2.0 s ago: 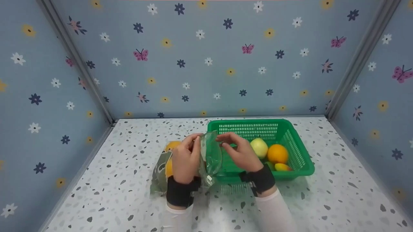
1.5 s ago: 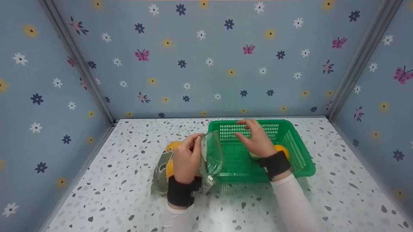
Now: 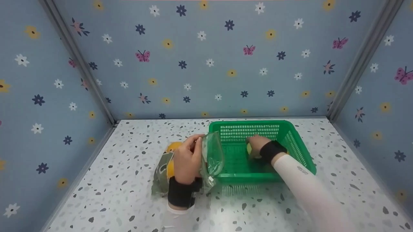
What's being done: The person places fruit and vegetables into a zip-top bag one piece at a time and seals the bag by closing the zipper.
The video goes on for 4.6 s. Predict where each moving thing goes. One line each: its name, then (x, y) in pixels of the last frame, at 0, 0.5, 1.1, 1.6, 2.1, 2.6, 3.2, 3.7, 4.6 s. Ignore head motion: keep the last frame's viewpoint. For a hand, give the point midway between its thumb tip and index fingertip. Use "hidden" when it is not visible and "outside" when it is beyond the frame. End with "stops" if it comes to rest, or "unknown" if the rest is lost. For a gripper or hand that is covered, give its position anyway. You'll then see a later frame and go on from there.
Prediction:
pale yellow onion: (254, 149) (251, 142) (245, 136) (231, 142) (221, 151) (208, 155) (204, 159) hidden hidden
right hand: (244, 147) (239, 140) (233, 131) (220, 135) (209, 143) (197, 150) (196, 153) stops

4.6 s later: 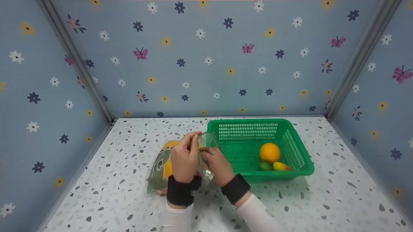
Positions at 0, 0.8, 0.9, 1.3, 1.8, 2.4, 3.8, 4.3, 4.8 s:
orange: (270, 153) (270, 153) (270, 153) (270, 153) (270, 153) (268, 153) (243, 135) (220, 148) (199, 157)
right hand: (194, 154) (210, 141) (213, 139) (234, 128) (250, 134) (256, 150) (235, 125) (212, 136) (192, 150)

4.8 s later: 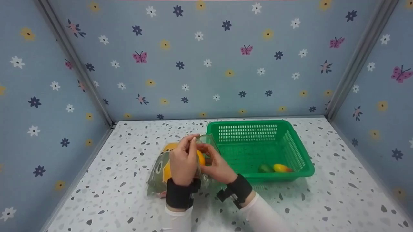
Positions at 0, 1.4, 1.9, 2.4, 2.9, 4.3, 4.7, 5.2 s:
orange: (198, 159) (200, 168) stops
green lime: (265, 169) (265, 169) hidden hidden hidden (256, 152) (243, 143) (230, 147)
right hand: (192, 152) (200, 152) (213, 145) (237, 138) (250, 158) (246, 151) (232, 139) (220, 137)

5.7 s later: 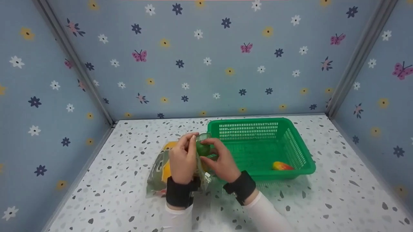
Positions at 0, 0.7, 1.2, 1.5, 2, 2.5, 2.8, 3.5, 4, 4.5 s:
small yellow-red mango: (282, 166) (282, 166) (282, 166) (282, 166) (282, 166) (282, 166) (279, 164) (274, 160) (255, 144) (232, 140)
right hand: (196, 146) (194, 155) (195, 153) (208, 153) (244, 145) (264, 157) (271, 163) (268, 159) (245, 139) (225, 130)

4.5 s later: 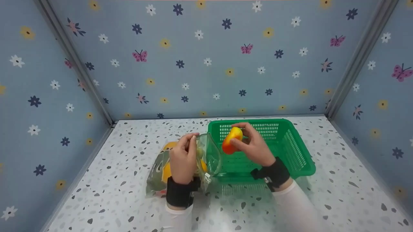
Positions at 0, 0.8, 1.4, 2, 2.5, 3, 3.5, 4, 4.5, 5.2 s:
clear zip-top bag: (183, 166) (181, 166) (181, 166) (182, 166) (181, 165) (181, 149) (178, 144) (183, 147) stops
orange: (201, 167) (201, 167) (201, 167) (201, 167) (201, 167) (183, 147) (177, 142) (181, 143) (182, 139) (174, 144)
small yellow-red mango: (232, 140) (202, 151) hidden hidden (196, 150) (182, 136) (180, 127) hidden hidden hidden
left hand: (193, 133) (193, 133) (193, 133) (192, 133) (189, 132) (156, 107) (140, 96) (165, 96) stops
right hand: (225, 131) (197, 148) (196, 149) (216, 145) (216, 157) (203, 129) (183, 101) (170, 112) (165, 120) (149, 134)

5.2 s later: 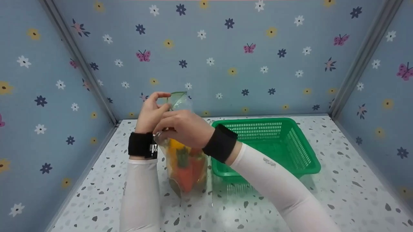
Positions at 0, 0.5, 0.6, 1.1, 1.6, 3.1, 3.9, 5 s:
clear zip-top bag: (185, 147) (183, 143) (183, 143) (180, 143) (179, 143) (180, 142) (173, 146) hidden
left hand: (167, 96) (147, 118) (146, 118) (138, 115) (137, 116) (135, 115) (165, 123) unknown
right hand: (153, 133) (146, 117) (146, 117) (165, 110) (189, 106) (196, 128) (174, 150) unknown

